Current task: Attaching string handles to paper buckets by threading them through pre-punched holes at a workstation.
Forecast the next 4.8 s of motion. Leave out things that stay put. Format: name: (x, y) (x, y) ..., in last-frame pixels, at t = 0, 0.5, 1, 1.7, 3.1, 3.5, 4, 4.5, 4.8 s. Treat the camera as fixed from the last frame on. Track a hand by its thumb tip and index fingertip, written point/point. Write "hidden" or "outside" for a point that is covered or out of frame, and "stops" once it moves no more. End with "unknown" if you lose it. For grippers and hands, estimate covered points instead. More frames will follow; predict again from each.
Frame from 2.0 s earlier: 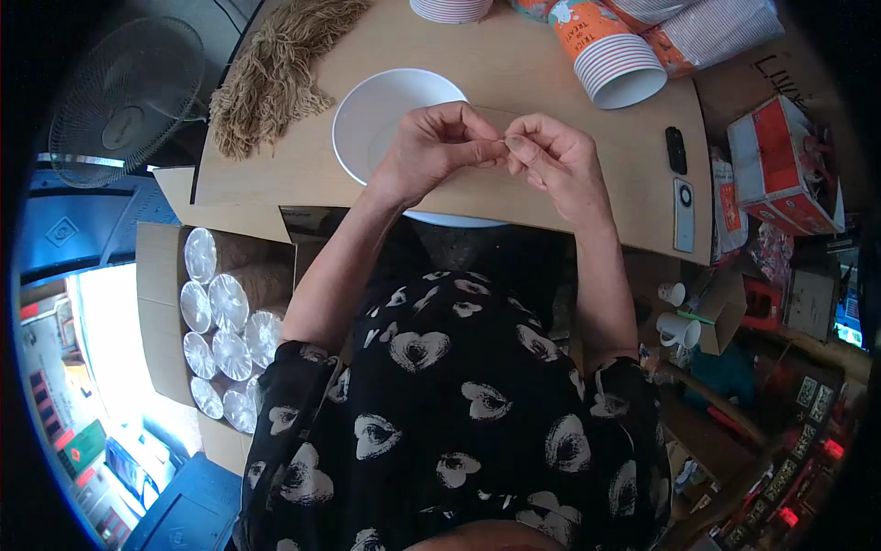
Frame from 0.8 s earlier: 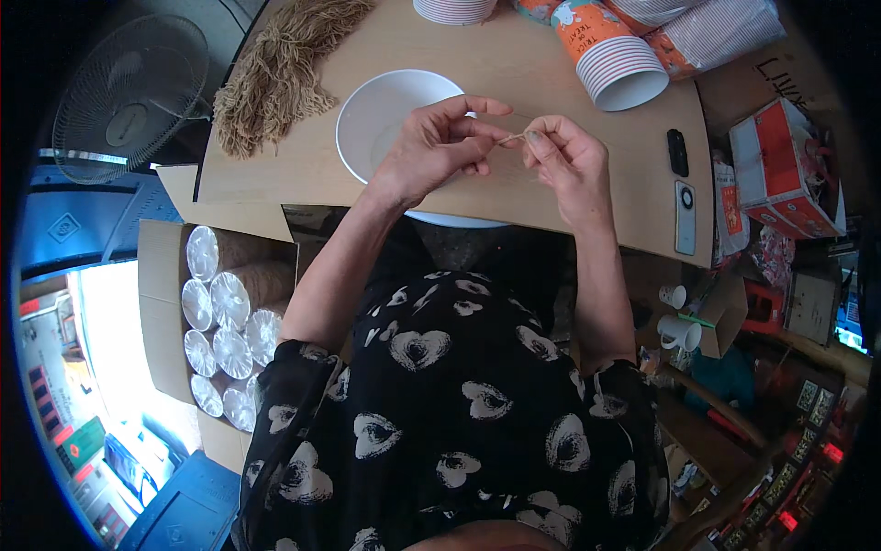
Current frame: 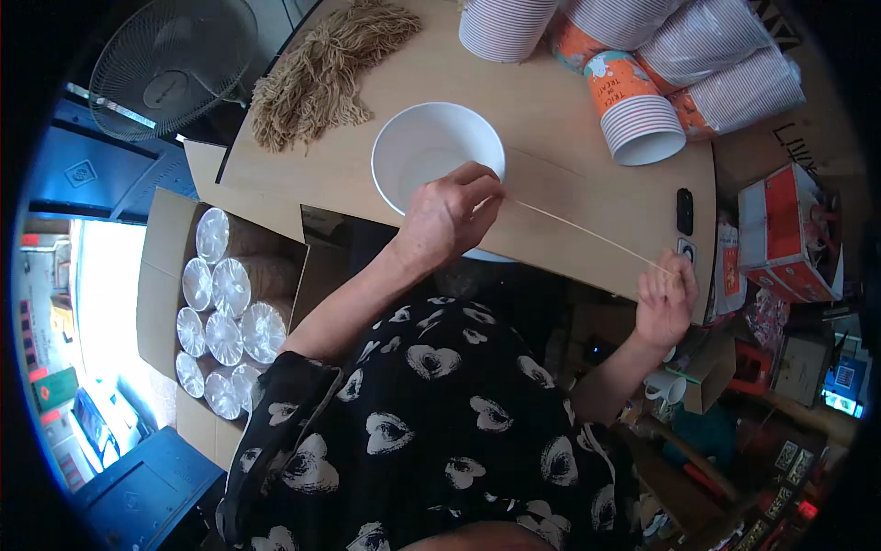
orange paper bucket: (436, 154) (436, 154) (436, 154) (436, 154) (439, 134) (444, 133) (446, 140) (448, 126) (461, 163)
tan twine string: (585, 231) (576, 207) (565, 179) (507, 223) (455, 144) (470, 106) (486, 194) (444, 176) (449, 177)
left hand: (498, 203)/(498, 197) (393, 216)/(410, 183) (547, 252)/(545, 239) (486, 257)/(489, 250) (432, 145)/(435, 133) (449, 163)/(453, 158) (435, 187)/(439, 182) (450, 180)/(454, 183) (446, 175)/(458, 182)
right hand: (679, 277)/(668, 272) (655, 247)/(649, 219) (605, 205)/(594, 187) (508, 253)/(505, 250) (469, 158)/(473, 153) (467, 169)/(470, 164) (523, 200)/(520, 176) (449, 172)/(423, 148) (490, 138)/(480, 121)

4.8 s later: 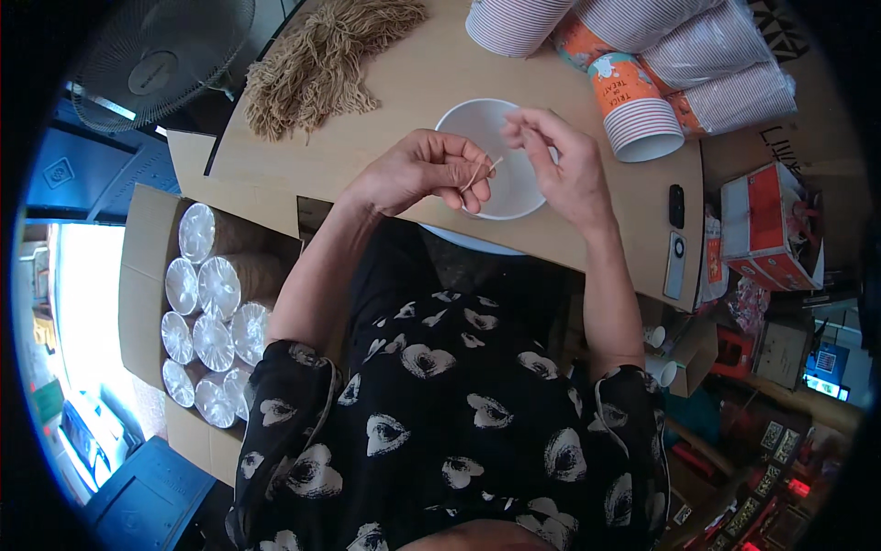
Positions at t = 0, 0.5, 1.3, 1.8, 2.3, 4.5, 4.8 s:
tan twine string: (482, 171) (489, 170) (505, 149) (496, 143) (493, 149) (492, 159) (499, 157)
left hand: (480, 169)/(489, 176) (491, 163)/(498, 171) (488, 155)/(490, 155) (475, 154)/(481, 148) (475, 156)/(479, 149) (480, 154)/(481, 150) (492, 164)/(491, 158)
right hand: (524, 135)/(514, 117) (519, 166)/(523, 155) (525, 151)/(522, 152) (517, 142)/(511, 144) (506, 134)/(500, 135) (500, 165)/(501, 162) (507, 159)/(499, 164)

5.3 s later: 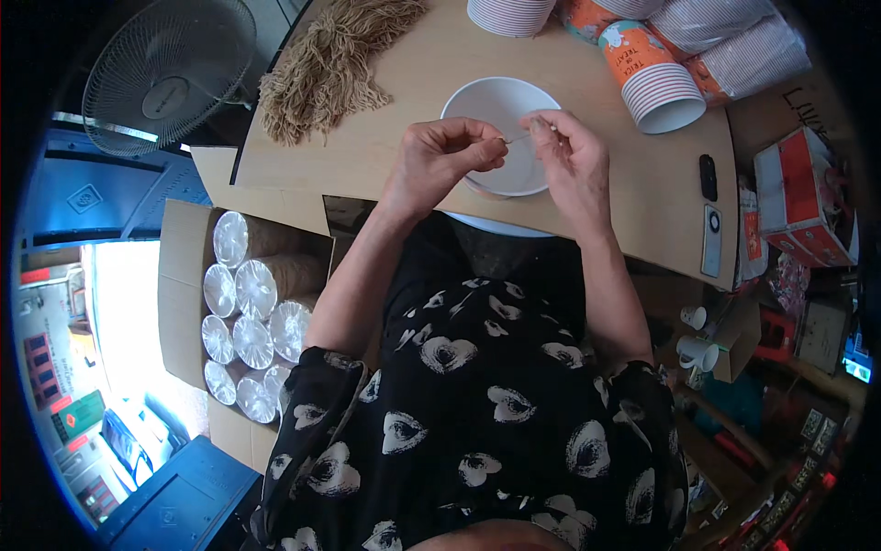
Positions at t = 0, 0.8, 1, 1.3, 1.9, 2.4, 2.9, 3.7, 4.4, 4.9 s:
orange paper bucket: (502, 132) (502, 132) (502, 132) (502, 132) (502, 132) (502, 132) (502, 132) (586, 108) outside outside
tan twine string: (515, 139) (504, 150) (513, 149) (502, 143) (505, 140) (506, 140) (522, 151) (577, 149) hidden hidden
left hand: (496, 145)/(500, 143) (496, 156)/(494, 150) (495, 149)/(493, 145) (496, 150)/(490, 146) (495, 147)/(495, 136) (490, 149)/(496, 114) (496, 157)/(496, 151) (500, 134)/(526, 122) outside outside
right hand: (531, 124)/(522, 124) (509, 151)/(509, 154) (521, 141)/(515, 145) (513, 141)/(505, 143) (513, 140)/(508, 142) (522, 135)/(518, 138) (544, 153)/(542, 147) (654, 167)/(639, 152) (642, 208)/(635, 206) (631, 207)/(625, 207)

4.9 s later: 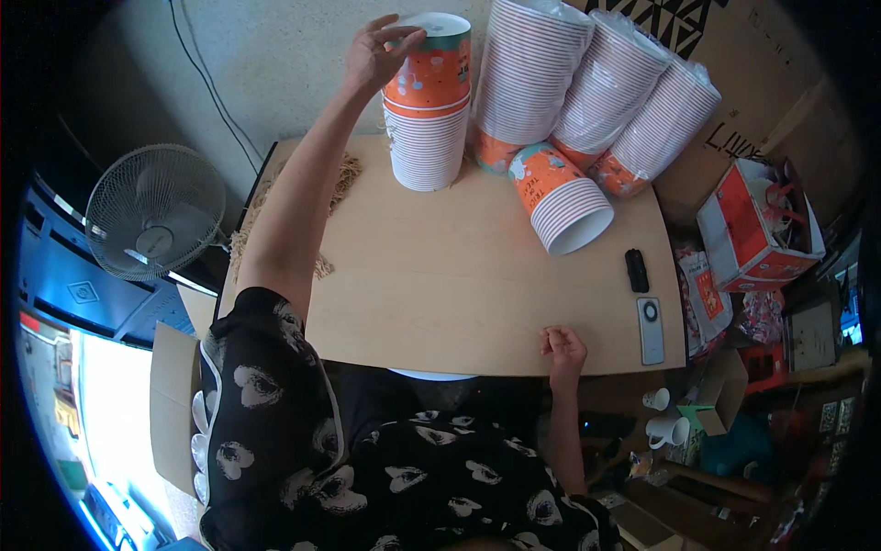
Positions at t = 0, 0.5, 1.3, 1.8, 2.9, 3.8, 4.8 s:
orange paper bucket: (428, 62) (438, 74) (422, 90) (422, 90) (422, 90) (422, 90) hidden
orange paper bucket: hidden hidden (564, 225) (572, 242) (450, 268) stops
short stack of orange paper buckets: (562, 198) (562, 198) (552, 185) (540, 179) (559, 200) stops
left hand: (421, 38)/(416, 26) (430, 74)/(429, 48) (554, 212)/(564, 200) (550, 217)/(555, 201) (315, 238)/(313, 238) (314, 234)/(316, 234) (409, 375)/(406, 372)
right hand: (554, 330)/(548, 332) (546, 328)/(542, 331) (559, 207)/(548, 205) (565, 253)/(565, 253) (427, 336)/(423, 320) (423, 369)/(421, 364) (403, 351)/(397, 356)

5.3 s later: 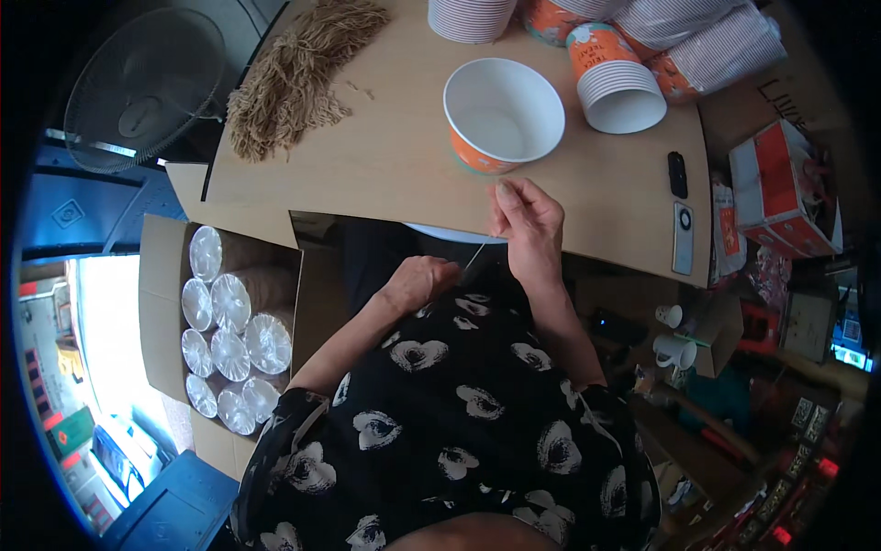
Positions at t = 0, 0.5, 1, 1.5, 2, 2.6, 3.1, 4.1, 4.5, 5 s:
orange paper bucket: (502, 116) (502, 116) (502, 116) (502, 116) (517, 164) (508, 151) (469, 125) (452, 123) stops
tan twine string: (476, 253) (507, 251) (497, 223) (568, 214) (545, 170) (520, 157) (497, 168) (529, 172) (548, 180) (586, 184)
left hand: (452, 280)/(448, 276) (471, 259)/(475, 250) (487, 200)/(498, 197) (527, 172)/(528, 158) (484, 145)/(480, 143) (488, 161)/(480, 155) (492, 184)/(492, 173) (487, 180)/(486, 158) (562, 163)/(558, 170) (572, 175)/(564, 187)
right hand: (501, 186)/(488, 195) (513, 198)/(507, 204) (504, 230)/(505, 234) (580, 225)/(575, 228) (555, 192)/(560, 184) (525, 177)/(531, 171) (510, 177)/(511, 176) (564, 175)/(560, 167) (584, 185)/(581, 174) (609, 176)/(596, 163)

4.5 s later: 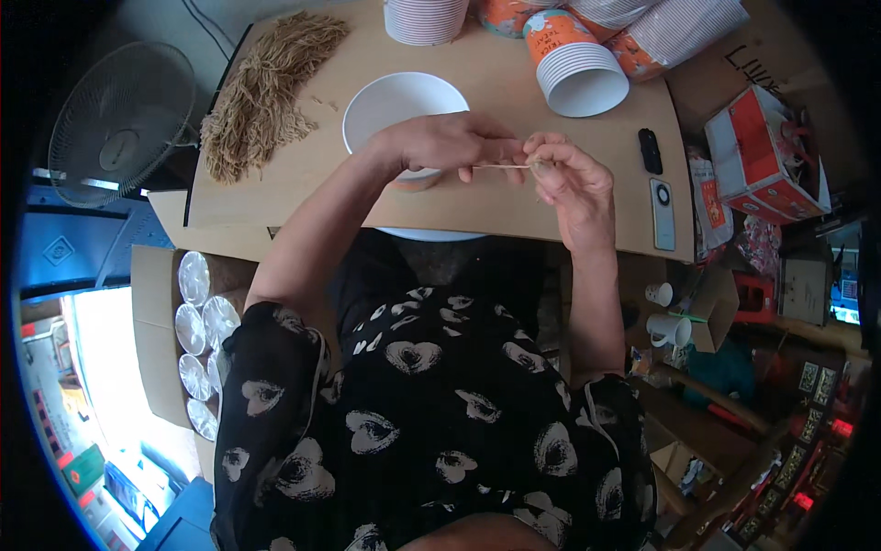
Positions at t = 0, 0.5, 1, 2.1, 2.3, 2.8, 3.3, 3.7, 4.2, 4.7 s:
tan twine string: (504, 167) (544, 166) (544, 168) (519, 154) (520, 160) (507, 164) stops
left hand: (516, 148)/(516, 157) (528, 159)/(523, 172) (524, 158)/(526, 166) (499, 157)/(511, 146) (500, 158)/(506, 155) (497, 166)/(499, 162) stops
right hand: (539, 166)/(535, 156) (565, 155)/(553, 144) (544, 180)/(547, 146) (517, 158)/(518, 156) (510, 163)/(510, 162) (514, 164)/(510, 172) (511, 166)/(508, 174) (518, 164)/(507, 172) (511, 164)/(505, 163) (506, 169)/(504, 170)

